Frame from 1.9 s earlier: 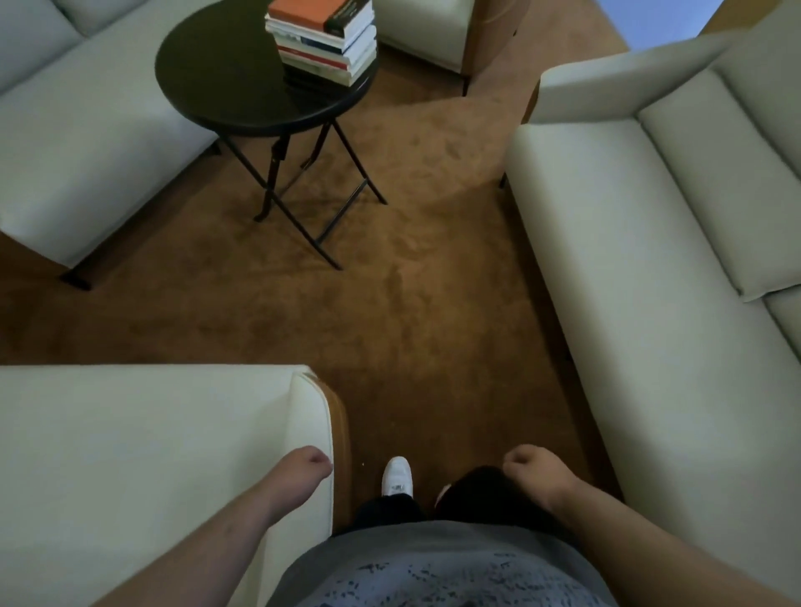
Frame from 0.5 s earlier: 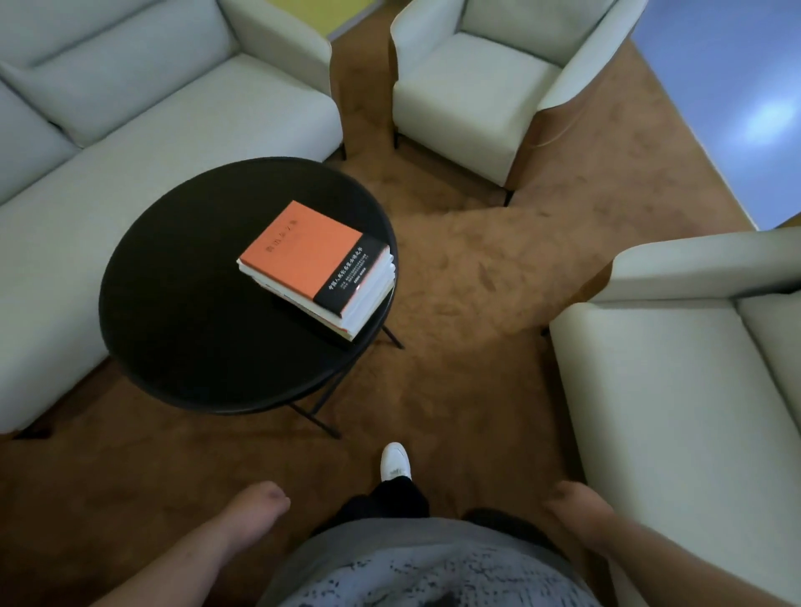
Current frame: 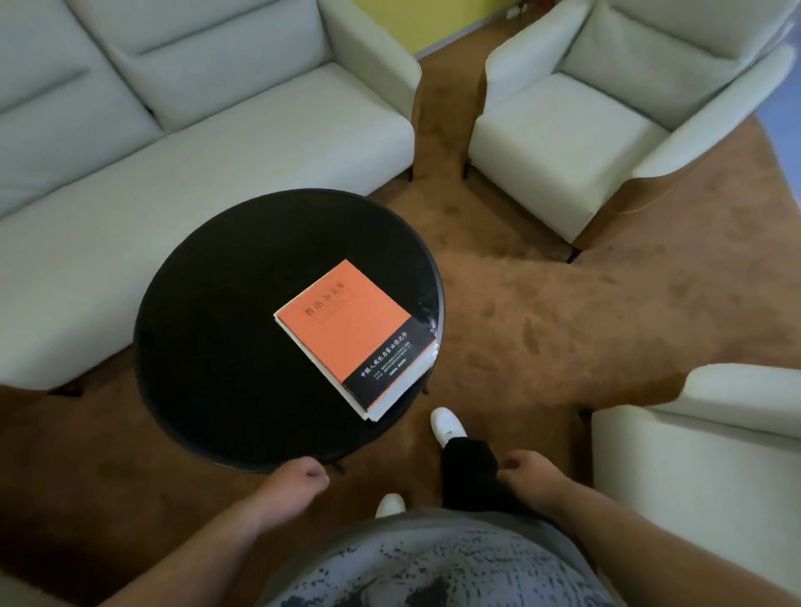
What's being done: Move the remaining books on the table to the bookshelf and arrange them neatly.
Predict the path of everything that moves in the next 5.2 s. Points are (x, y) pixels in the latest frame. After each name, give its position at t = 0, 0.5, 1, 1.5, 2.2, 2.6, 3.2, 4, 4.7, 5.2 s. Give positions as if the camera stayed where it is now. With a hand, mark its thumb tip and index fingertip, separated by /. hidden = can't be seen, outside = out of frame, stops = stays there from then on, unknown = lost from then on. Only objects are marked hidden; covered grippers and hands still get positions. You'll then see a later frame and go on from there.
stack of books with orange cover: (357, 338) (359, 342) (371, 347) (397, 364) (315, 441) outside outside hidden hidden hidden
left hand: (325, 476)/(330, 484) (322, 354)/(342, 360) (346, 362)/(364, 373) (370, 386)/(387, 393) (290, 507)/(309, 481) outside outside unknown
right hand: (499, 478)/(496, 483) (398, 294)/(406, 311) (395, 317)/(395, 342) (414, 336)/(407, 346) (332, 417)/(318, 388) outside outside unknown

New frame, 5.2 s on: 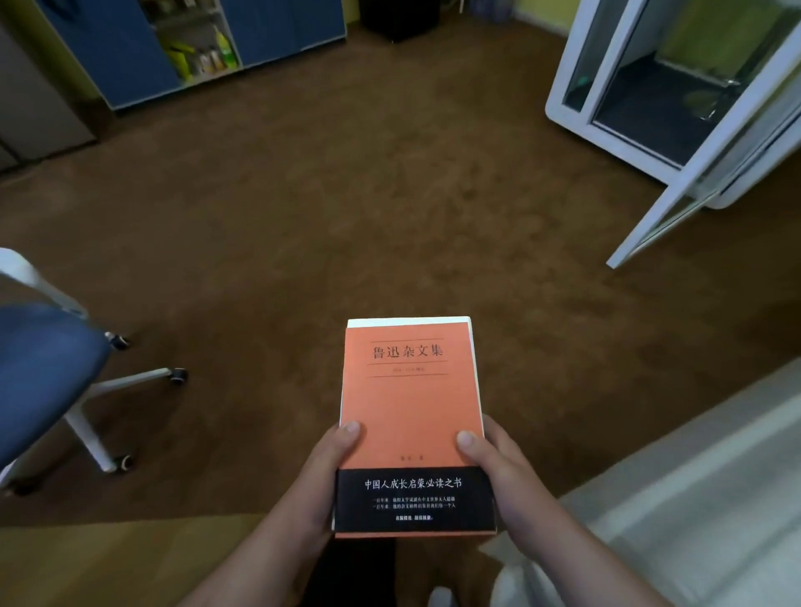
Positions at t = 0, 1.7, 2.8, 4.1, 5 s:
stack of books with orange cover: (413, 426) (1, 286) outside outside outside
left hand: (359, 426)/(377, 432) outside outside outside outside
right hand: (450, 436)/(445, 414) outside outside outside outside

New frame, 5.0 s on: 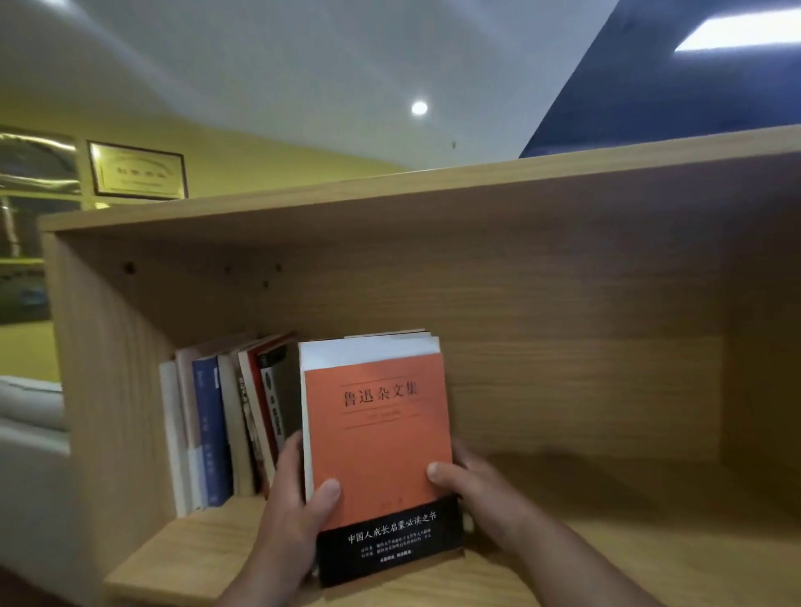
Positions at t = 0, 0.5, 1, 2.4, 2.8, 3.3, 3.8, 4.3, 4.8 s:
stack of books with orange cover: (379, 461) (324, 429) (295, 425) (299, 418) (310, 417) (303, 419) (300, 428) stops
white book with QR codes: hidden (338, 414) (340, 434) (349, 424) (351, 423) (346, 424) (345, 422) (337, 414) (295, 420)
white book with scales drawing: hidden (246, 411) (225, 425) (246, 416) (269, 414) (261, 416) (256, 443) stops
tan and black book: hidden (265, 392) (241, 395) (249, 390) stops
left hand: (354, 476)/(326, 419) (375, 483)/(286, 419) (328, 491)/(286, 425) (329, 482)/(293, 407) (325, 482)/(328, 427) (321, 468)/(312, 406) (347, 354)/(341, 333) (330, 381)/(321, 352) (278, 426)/(249, 379)
right hand: (423, 470)/(413, 433) (400, 437)/(400, 445) (336, 517)/(377, 411) (343, 474)/(374, 405) (364, 453)/(380, 406) (361, 464)/(377, 415) (360, 457)/(378, 416) stops

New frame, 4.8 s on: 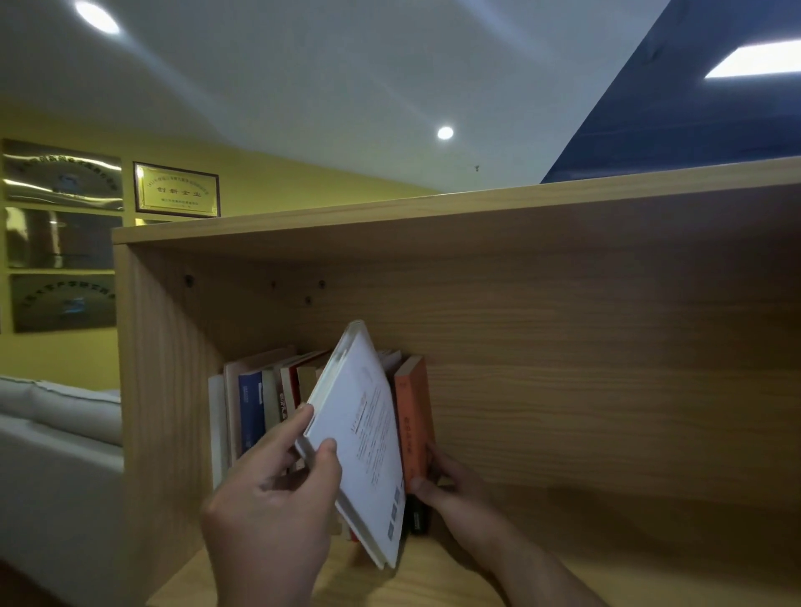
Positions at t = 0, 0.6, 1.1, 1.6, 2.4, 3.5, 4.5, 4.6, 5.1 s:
white book with QR codes: (358, 444) (315, 498) (552, 441) (437, 437) (408, 446) (391, 447) stops
white book with scales drawing: (345, 472) (345, 472) (345, 472) (345, 472) (342, 469) (320, 495) (254, 492) (267, 482) (448, 456)
left hand: (337, 449)/(315, 398) (203, 444)/(191, 415) (394, 490)/(358, 411) (388, 533)/(360, 442) (378, 390)/(363, 347) (352, 440)/(332, 384) (270, 516)/(243, 478) (274, 509)/(252, 469) (399, 479)/(388, 443)
right hand: (407, 481)/(422, 439) (431, 437)/(421, 439) (574, 496)/(568, 461) (439, 489)/(436, 449) (405, 484)/(422, 426) (403, 482)/(423, 426) (389, 484)/(408, 431) (394, 487)/(408, 437) (485, 487)/(482, 463)

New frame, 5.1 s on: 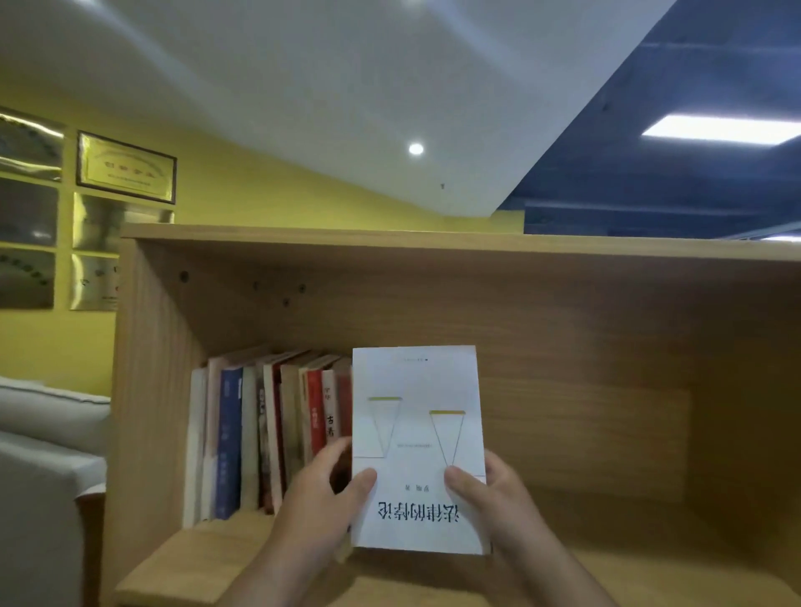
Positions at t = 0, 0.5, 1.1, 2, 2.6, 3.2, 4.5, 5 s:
white book with scales drawing: (418, 448) (393, 455) (369, 443) stops
tan and black book: (292, 419) (292, 419) (292, 419) (294, 453) (286, 459) (278, 462) (458, 472) (482, 475)
left hand: (371, 469)/(362, 438) (348, 485)/(329, 423) (344, 485)/(329, 430) (303, 386)/(292, 355) (286, 389)/(281, 358) (292, 462)/(281, 443) (434, 501)/(428, 460) (414, 473)/(410, 446)
right hand: (444, 477)/(441, 457) (383, 480)/(393, 443) (370, 473)/(392, 419) (360, 509)/(392, 427) (360, 511)/(391, 429) (360, 512)/(389, 431) (489, 524)/(480, 489) (493, 510)/(498, 480)

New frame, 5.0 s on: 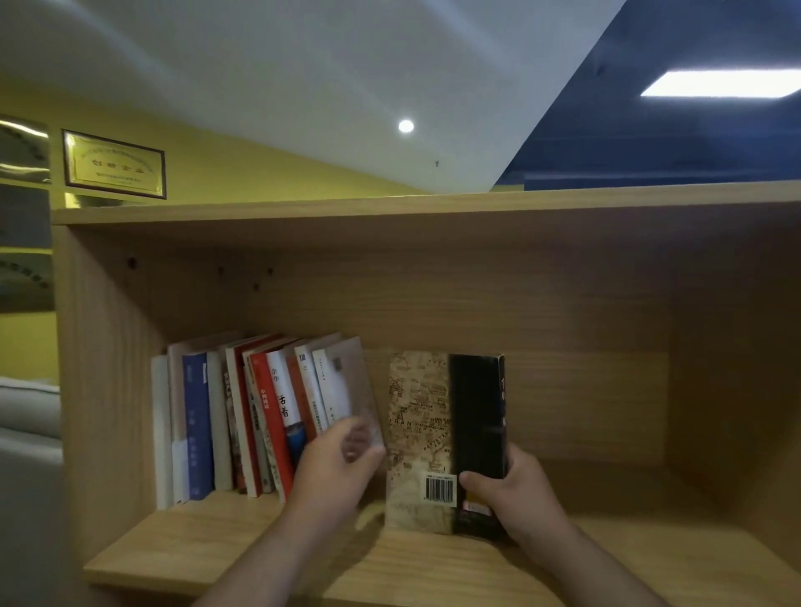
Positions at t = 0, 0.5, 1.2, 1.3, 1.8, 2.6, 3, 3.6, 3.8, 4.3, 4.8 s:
tan and black book: (447, 444) (382, 420) (386, 416) (365, 415) (356, 422) stops
red book with purple ring: (243, 419) (243, 419) (243, 419) (243, 419) (243, 419) (243, 419) (202, 431) (177, 427) (169, 434) (146, 463) (68, 511)
left hand: (379, 446)/(375, 420) (325, 465)/(309, 412) (332, 456)/(310, 404) (328, 455)/(310, 402) (317, 456)/(311, 399) (283, 438)/(258, 396) (248, 373)/(250, 336) (234, 379)/(242, 351) (232, 389)/(227, 369) (199, 441)/(194, 428) (176, 485)/(189, 452)
right hand: (460, 478)/(465, 449) (398, 463)/(397, 431) (396, 452)/(395, 417) (368, 442)/(370, 415) (348, 472)/(365, 416) (336, 469)/(357, 410) (343, 468)/(363, 409) (345, 468)/(363, 411) (344, 468)/(362, 411) (343, 469)/(361, 413) (351, 439)/(357, 420)

